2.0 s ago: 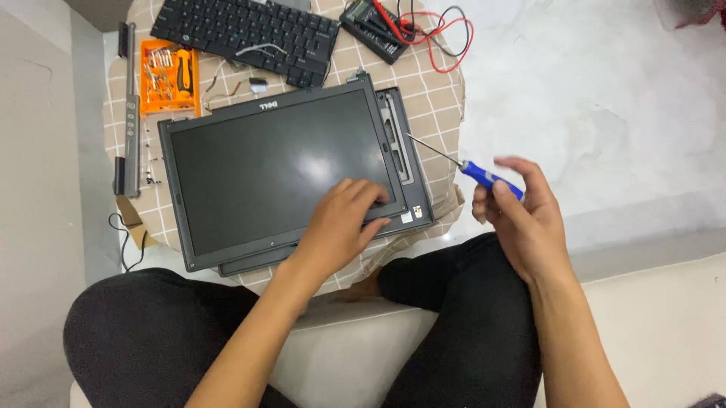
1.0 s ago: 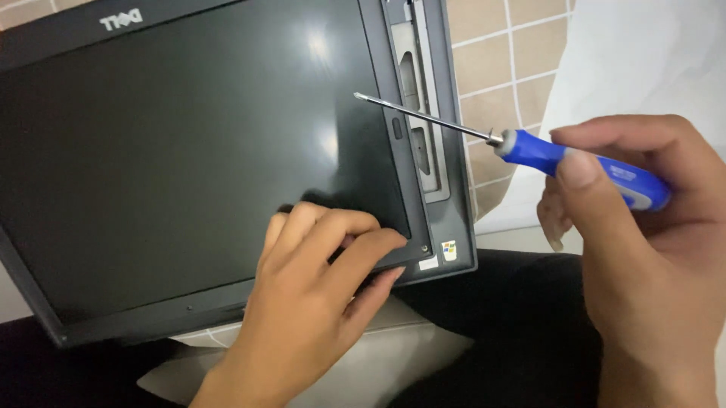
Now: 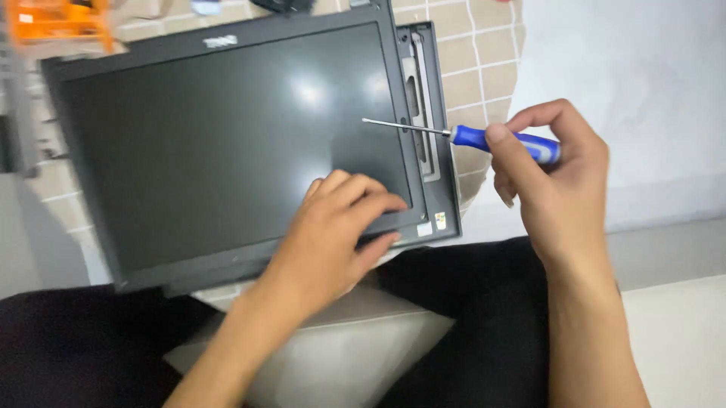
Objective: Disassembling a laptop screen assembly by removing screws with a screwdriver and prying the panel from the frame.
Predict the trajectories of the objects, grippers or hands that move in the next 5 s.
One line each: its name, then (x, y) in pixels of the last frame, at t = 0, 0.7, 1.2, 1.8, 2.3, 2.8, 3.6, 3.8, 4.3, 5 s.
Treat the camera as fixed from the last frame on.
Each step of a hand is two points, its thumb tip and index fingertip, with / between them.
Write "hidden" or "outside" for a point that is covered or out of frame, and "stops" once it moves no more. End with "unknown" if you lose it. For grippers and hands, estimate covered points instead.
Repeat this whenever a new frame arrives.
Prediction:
blue-handled screwdriver: (482, 139) (505, 197) (369, 119) (501, 106) (467, 125) (467, 149) (460, 158) (520, 144) (588, 160) (556, 150)
long metal screwdriver shaft: (404, 126) (397, 215) (292, 40) (324, 88) (357, 126) (364, 167) (381, 172) (437, 168) hidden hidden
left hand: (391, 241)/(400, 210) (324, 241)/(356, 242) (322, 81)/(325, 63) (264, 109)/(318, 77) (291, 141)/(338, 127) (309, 179)/(343, 175) (351, 179)/(371, 188) (410, 181)/(424, 185) (519, 197)/(524, 193) (495, 191)/(503, 182)
right hand: (494, 132)/(508, 132) (529, 155)/(532, 168) (391, 131)/(361, 107) (464, 105)/(464, 74) (431, 135)/(431, 106) (435, 160)/(431, 139) (437, 171)/(432, 142) (532, 150)/(516, 115) (557, 174)/(593, 149) (523, 170)/(556, 146)

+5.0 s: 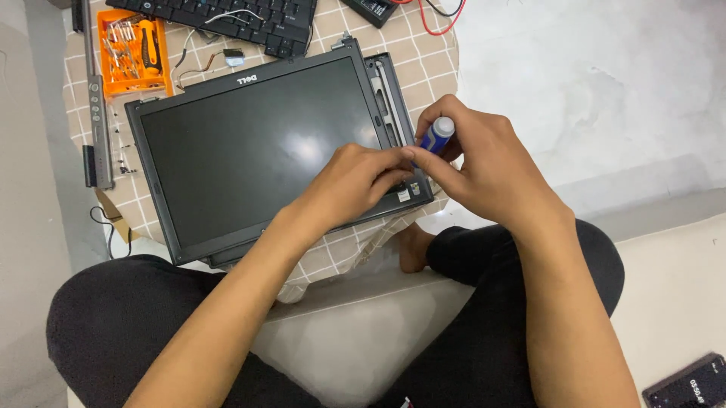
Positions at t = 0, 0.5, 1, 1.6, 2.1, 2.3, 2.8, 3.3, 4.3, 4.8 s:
blue-handled screwdriver: (434, 138) (437, 128) (427, 133) (431, 138) (430, 143) (433, 143) (453, 131) (322, 111) (433, 97) (421, 92)
long metal screwdriver shaft: hidden hidden hidden hidden hidden hidden (419, 155) (289, 108) (401, 67) (386, 61)
orange and black screwdriver: (149, 44) (149, 44) (149, 44) (149, 44) (149, 44) (149, 44) (149, 44) (149, 44) (171, 54) (141, 55)
left hand: (401, 177)/(409, 170) (401, 174)/(407, 171) (400, 176)/(409, 163) (405, 176)/(410, 169) (403, 176)/(411, 171) (406, 177)/(412, 167) (403, 171)/(413, 163) (265, 111)/(270, 110) (184, 72)/(161, 68) (148, 68)/(136, 78)
right hand: (406, 154)/(425, 134) (413, 137)/(438, 115) (402, 136)/(428, 123) (409, 141)/(432, 132) (404, 148)/(424, 140) (409, 149)/(429, 141) (457, 98)/(474, 98) (325, 132)/(310, 98) (429, 97)/(429, 85) (417, 46)/(422, 33)

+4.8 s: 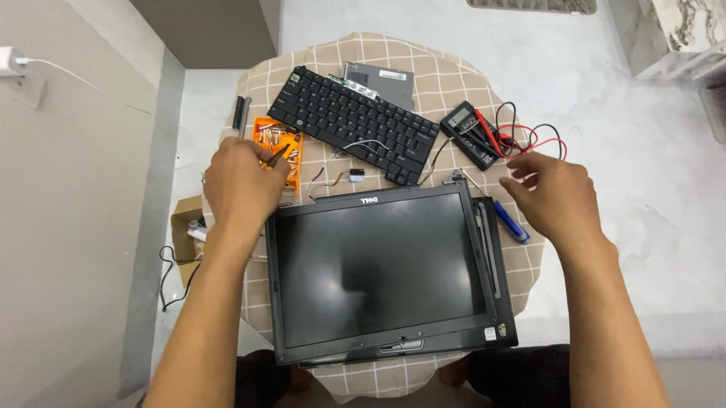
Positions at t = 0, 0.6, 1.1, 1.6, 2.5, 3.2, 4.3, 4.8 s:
orange and black screwdriver: (278, 155) (392, 178) (384, 190) (379, 194) (259, 128) (131, 128) (139, 131) (138, 130)
small metal screwdriver bit: hidden (439, 163) (434, 177) (434, 183) (481, 156) (288, 166) hidden hidden
left hand: (280, 164)/(267, 170) (365, 194)/(369, 171) (411, 213)/(410, 178) (410, 209)/(410, 182) (266, 136)/(260, 103) (82, 97)/(94, 80) (88, 100)/(101, 81) (85, 99)/(102, 78)
right hand: (509, 183)/(513, 172) (435, 174)/(434, 143) (434, 183)/(433, 166) (430, 191)/(432, 174) (473, 164)/(480, 155) (290, 160)/(291, 163) (274, 165)/(280, 162) (274, 167)/(278, 166)

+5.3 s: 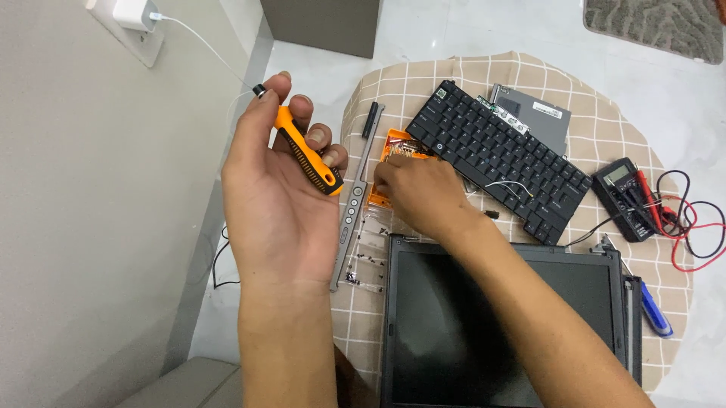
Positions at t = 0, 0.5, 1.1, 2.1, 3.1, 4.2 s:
orange and black screwdriver: (303, 148) (296, 149) (295, 148) (291, 146) (286, 149) (344, 159)
left hand: (266, 105)/(283, 78) (259, 106)/(274, 79) (257, 105)/(275, 77) (254, 104)/(267, 79) (249, 107)/(265, 81) (331, 106)/(339, 88)
right hand: (385, 185)/(390, 185) (389, 187)/(388, 182) (383, 190)/(383, 189) (379, 190)/(381, 182) (393, 195)/(389, 177) (474, 213)/(472, 204)

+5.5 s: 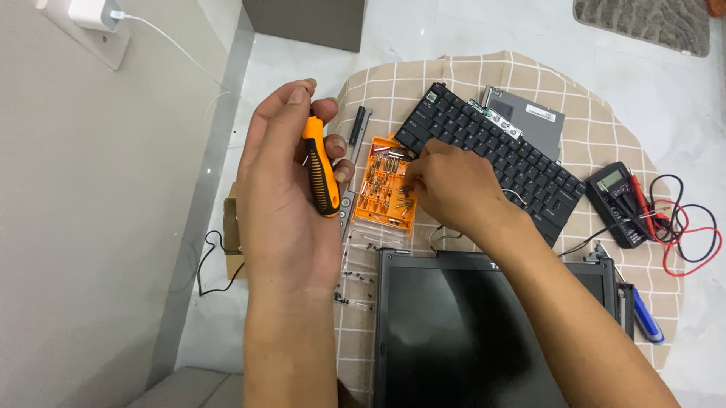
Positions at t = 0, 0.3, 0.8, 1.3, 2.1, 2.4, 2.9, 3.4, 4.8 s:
orange and black screwdriver: (320, 162) (319, 163) (317, 164) (336, 181) (380, 194) (382, 194) (383, 194) (384, 193) (374, 155)
small metal screwdriver bit: hidden hidden hidden (406, 204) (458, 205) (463, 207) (466, 205) (464, 210) (421, 136)
left hand: (295, 105)/(308, 81) (293, 105)/(307, 80) (290, 108)/(308, 80) (336, 117)/(352, 100) (423, 193)/(445, 192) (425, 195)/(449, 190) (428, 192)/(449, 192) (427, 192)/(448, 193) (405, 137)/(404, 136)
right hand: (419, 182)/(411, 182) (415, 185)/(409, 182) (408, 181)/(416, 177) (418, 219)/(416, 205) (460, 226)/(490, 206) (462, 230)/(493, 210) (469, 231)/(503, 211) (467, 232)/(497, 215) (428, 152)/(431, 151)

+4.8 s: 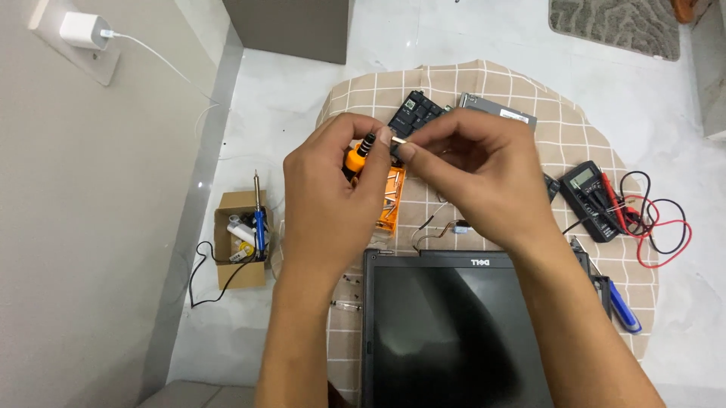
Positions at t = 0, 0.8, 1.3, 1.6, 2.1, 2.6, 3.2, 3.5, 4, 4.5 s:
orange and black screwdriver: (356, 159) (312, 156) (317, 154) (314, 150) (318, 145) stops
small metal screwdriver bit: (398, 141) (349, 137) (356, 139) (352, 132) (356, 124) (355, 124) (355, 126) (353, 128) stops
left hand: (383, 141)/(383, 141) (331, 137)/(332, 138) (340, 134)/(338, 139) (337, 132)/(337, 135) (342, 122)/(341, 126) (342, 122)/(340, 124) (342, 126)/(340, 128) stops
right hand: (406, 156)/(409, 155) (408, 180)/(403, 172) (405, 196)/(400, 182) (407, 196)/(402, 183) (389, 198)/(385, 183) (374, 198)/(372, 181) (375, 198)/(373, 189) (400, 183)/(398, 173) (401, 183)/(396, 169) (394, 180)/(389, 167)

